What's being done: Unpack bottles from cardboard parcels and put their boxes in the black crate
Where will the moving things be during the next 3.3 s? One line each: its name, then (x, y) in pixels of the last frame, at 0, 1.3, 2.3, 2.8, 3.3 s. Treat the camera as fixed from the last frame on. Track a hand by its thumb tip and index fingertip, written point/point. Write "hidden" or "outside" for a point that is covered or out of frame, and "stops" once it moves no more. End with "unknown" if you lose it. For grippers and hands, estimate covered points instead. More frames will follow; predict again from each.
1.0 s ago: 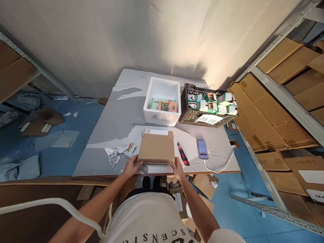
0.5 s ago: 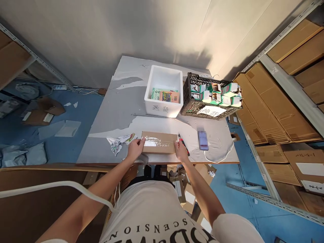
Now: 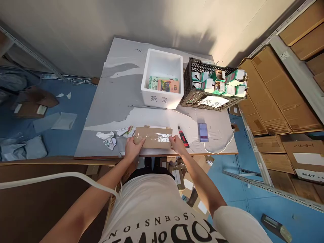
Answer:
red and black utility knife: (183, 138) (145, 135) (192, 135) (185, 135) (186, 138)
crumpled white printed paper: (107, 139) (107, 139) (107, 139) (107, 139) (100, 139)
left hand: (144, 140)/(139, 138) (146, 148)/(148, 142) (150, 149)/(152, 143) (148, 149)/(150, 143) (119, 143)/(114, 136)
right hand: (169, 138)/(170, 142) (149, 141)/(140, 137) (195, 144)/(189, 134) (185, 142)/(184, 133) (164, 142)/(172, 133)

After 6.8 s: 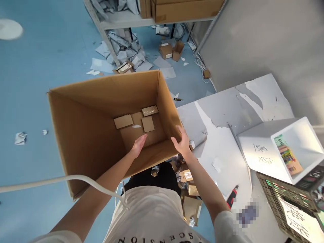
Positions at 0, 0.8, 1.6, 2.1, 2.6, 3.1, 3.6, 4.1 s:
taped brown cardboard parcel: (148, 124) (148, 124) (148, 124) (148, 123) (148, 126) (145, 122) (138, 120) (136, 138)
left hand: (145, 136)/(148, 134) (136, 126)/(134, 127) (145, 127)/(144, 128) (144, 124)/(145, 125) (143, 126)/(144, 128) (139, 124)/(139, 125) (124, 135)/(123, 129) (117, 165)/(117, 151)
right hand: (173, 138)/(178, 126) (154, 122)/(156, 120) (152, 130)/(149, 128) (151, 126)/(150, 124) (152, 128)/(153, 125) (151, 125)/(151, 121) (150, 129)/(152, 120) (152, 153)/(153, 139)

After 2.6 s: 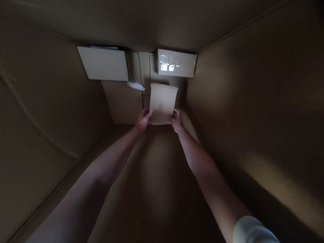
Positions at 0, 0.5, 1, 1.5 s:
taped brown cardboard parcel: (163, 104) (162, 118) hidden hidden
left hand: (152, 109)/(153, 110) (143, 150)/(143, 137) unknown
right hand: (169, 115)/(172, 107) (179, 141)/(182, 126) unknown

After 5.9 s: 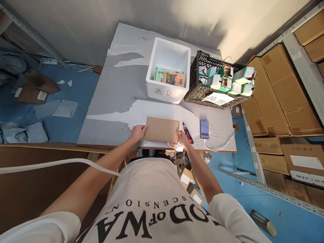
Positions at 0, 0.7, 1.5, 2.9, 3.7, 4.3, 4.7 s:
red and black utility knife: (187, 133) (187, 133) (187, 133) (187, 133) (187, 133) (186, 129) (179, 118)
left hand: (148, 126)/(146, 133) (146, 143)/(146, 135) (150, 124)/(146, 132) (146, 126)/(145, 133) (147, 136)/(147, 135) (148, 125)/(148, 128) (155, 136)/(161, 132)
right hand: (176, 132)/(175, 133) (175, 144)/(176, 136) (178, 131)/(179, 135) unknown

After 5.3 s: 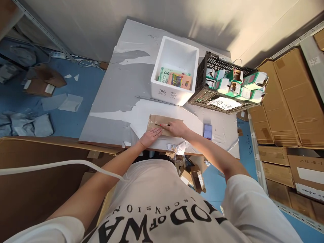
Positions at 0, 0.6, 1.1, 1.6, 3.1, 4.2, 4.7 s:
red and black utility knife: (164, 126) (196, 132) (190, 134) (189, 141) (188, 115) (186, 119) (186, 131)
left hand: (157, 136)/(164, 133) (157, 135)/(164, 133) (167, 136)/(167, 115) (167, 135)/(167, 117) (157, 135)/(154, 131) (146, 125)/(144, 125) (161, 135)/(164, 115)
right hand: (169, 129)/(161, 124) (201, 138)/(193, 129) (187, 138)/(189, 130) (188, 147)/(186, 138) (185, 118)/(186, 117) (184, 117)/(183, 119) (182, 138)/(185, 129)

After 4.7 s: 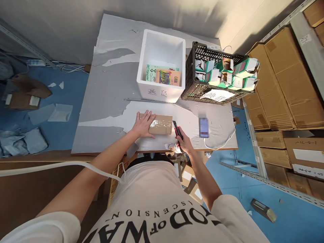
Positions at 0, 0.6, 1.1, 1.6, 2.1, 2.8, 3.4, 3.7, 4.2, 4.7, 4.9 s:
red and black utility knife: (178, 132) (177, 132) (186, 127) (182, 130) (176, 134) (176, 134) (176, 134) (176, 134) (176, 134) (176, 134) hidden
crumpled white and blue paper: hidden hidden hidden hidden (142, 126) (142, 126) (142, 126) (142, 126) (141, 127) (144, 122) (145, 117)
left hand: (155, 137)/(156, 116) (156, 134)/(156, 115) (156, 137)/(157, 120) (149, 133)/(154, 130) (147, 134)/(154, 131) (138, 136)/(143, 118) (146, 133)/(146, 133) (146, 137)/(141, 124) (146, 133)/(144, 121) (149, 125)/(146, 122) (148, 118)/(146, 117)
right hand: (177, 137)/(180, 127) (178, 140)/(177, 129) (186, 134)/(188, 127) (170, 125)/(173, 116) (162, 108)/(164, 112) (158, 136)/(157, 136) (163, 128)/(160, 131) (165, 130)/(167, 120) (154, 130)/(153, 121) (150, 125)/(151, 123) (152, 121)/(153, 113)

